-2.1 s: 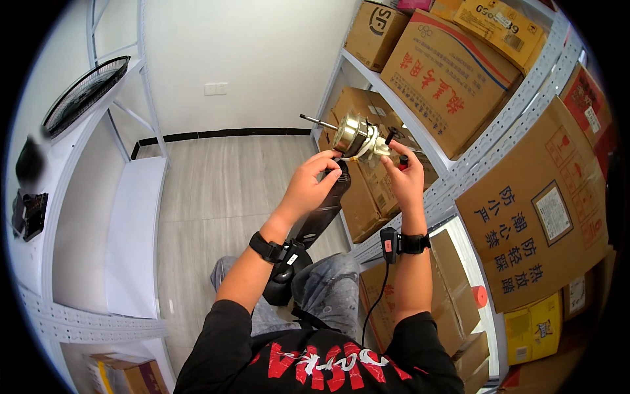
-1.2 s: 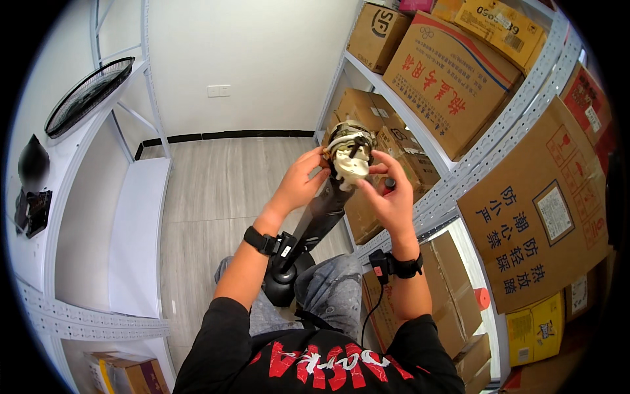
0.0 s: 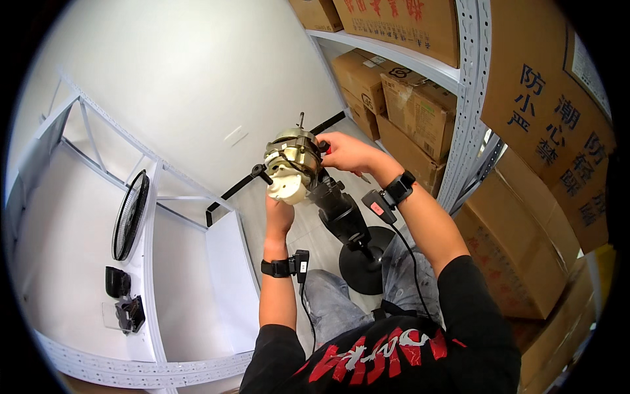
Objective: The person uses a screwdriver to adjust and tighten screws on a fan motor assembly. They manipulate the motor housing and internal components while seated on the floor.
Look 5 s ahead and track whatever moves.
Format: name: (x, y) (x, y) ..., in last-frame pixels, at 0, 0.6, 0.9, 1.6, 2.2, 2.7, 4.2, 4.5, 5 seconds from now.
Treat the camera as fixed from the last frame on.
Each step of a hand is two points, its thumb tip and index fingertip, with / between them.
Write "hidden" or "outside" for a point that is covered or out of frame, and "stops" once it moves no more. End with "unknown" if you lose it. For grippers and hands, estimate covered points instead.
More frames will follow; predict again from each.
fan motor assembly on black stand: (292, 164) (298, 160) (306, 159) (313, 157) (314, 154) (311, 158) (331, 148) (334, 145) (326, 147)
red and black screwdriver: (326, 150) (335, 153) (355, 148) (360, 167) (365, 165) (361, 165) (385, 150) (389, 154) (373, 162)
left hand: (291, 184)/(295, 172) (285, 182)/(284, 176) (296, 183)/(293, 181) (304, 191)/(304, 190) (302, 185)/(303, 185) (300, 190)/(300, 190) (318, 189)/(315, 189) (328, 198)/(325, 198) (332, 201)/(330, 202)
right hand: (315, 162)/(310, 154) (322, 165)/(309, 148) (336, 153)/(329, 129) (329, 194)/(346, 126) (335, 195)/(349, 126) (331, 198)/(348, 128) (364, 181)/(361, 117) (368, 179)/(363, 113) (345, 176)/(351, 114)

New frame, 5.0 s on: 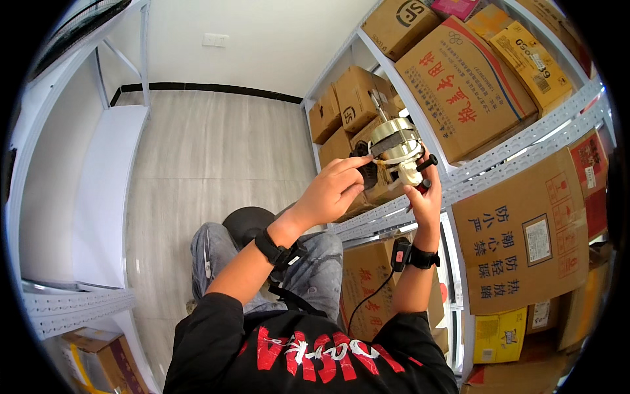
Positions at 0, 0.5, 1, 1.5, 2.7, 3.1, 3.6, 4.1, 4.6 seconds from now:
fan motor assembly on black stand: (398, 150) (397, 148) (387, 142) (374, 137) (363, 118) (368, 120) (370, 122) (376, 132) (408, 156)
red and black screwdriver: (421, 188) (423, 185) (419, 190) (398, 179) (398, 132) (406, 147) (407, 159) (415, 141) (422, 200)
left hand: (360, 188)/(358, 187) (362, 193)/(358, 192) (355, 177)/(352, 176) (344, 170)/(342, 168) (343, 135)/(343, 136) (341, 121)/(341, 124) (342, 111)/(341, 118) (340, 126)/(342, 134) (374, 199)/(372, 199)
right hand: (405, 184)/(421, 145) (401, 179)/(418, 145) (403, 178)/(423, 142) (376, 166)/(399, 145) (395, 135)/(396, 124) (401, 147)/(405, 140) (406, 158)/(410, 153) (414, 139)/(416, 130) (411, 192)/(412, 176)

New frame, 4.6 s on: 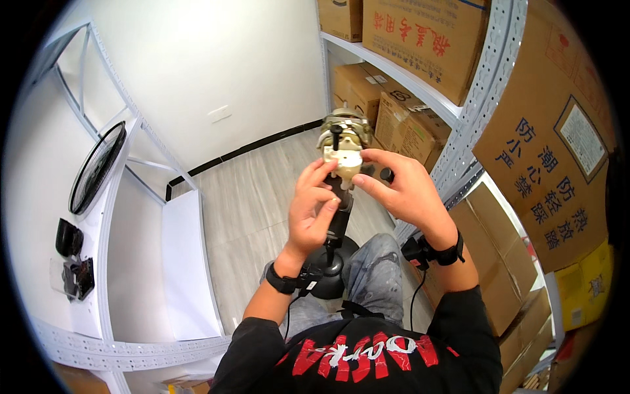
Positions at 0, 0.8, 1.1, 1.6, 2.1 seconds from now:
fan motor assembly on black stand: (345, 141) (347, 138) (345, 132) (322, 128) (348, 138)
red and black screwdriver: (387, 175) (384, 162) (377, 153) (343, 159) (379, 165)
left hand: (333, 199)/(333, 199) (340, 190)/(338, 193) (309, 162)/(315, 165) (305, 159)/(309, 158) (339, 184)/(340, 185)
right hand: (357, 177)/(368, 156) (349, 166)/(382, 146) (344, 155)/(378, 133) (317, 163)/(341, 148) (343, 167)/(382, 131)

